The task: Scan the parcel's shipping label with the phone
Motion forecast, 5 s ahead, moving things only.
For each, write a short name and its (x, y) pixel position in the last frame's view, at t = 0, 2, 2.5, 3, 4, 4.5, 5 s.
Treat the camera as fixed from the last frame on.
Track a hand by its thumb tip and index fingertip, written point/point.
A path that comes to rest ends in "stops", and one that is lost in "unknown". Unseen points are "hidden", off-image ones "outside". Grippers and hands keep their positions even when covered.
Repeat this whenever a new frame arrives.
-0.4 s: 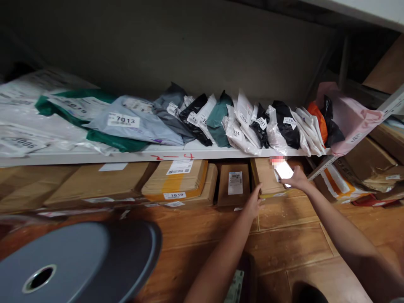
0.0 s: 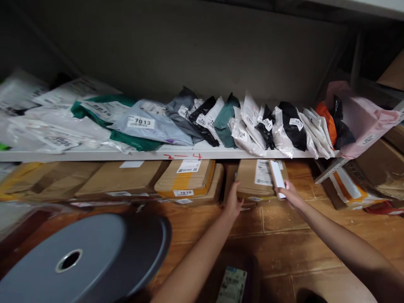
smartphone: (277, 178) (289, 240) (277, 248) (273, 268) (278, 269) (279, 262) outside
small brown cardboard box with white label: (256, 178) (238, 179) stops
left hand: (237, 183)/(240, 184) (221, 292)/outside (222, 289)/(237, 297) (243, 265)/(247, 267) (232, 233)/(237, 239) unknown
right hand: (274, 188)/(277, 183) (297, 271)/(281, 235) (282, 249)/(274, 237) (276, 251)/(269, 255) (281, 252)/(275, 253) (279, 256)/(276, 251) outside/(263, 294)

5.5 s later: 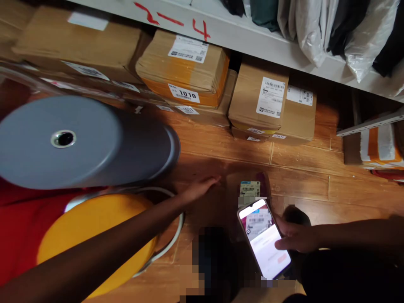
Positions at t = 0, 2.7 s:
smartphone: (264, 239) (279, 216)
left hand: (221, 178)/(221, 180) (235, 185)/(233, 175)
right hand: (274, 251)/(252, 222) (272, 207)/(268, 213)

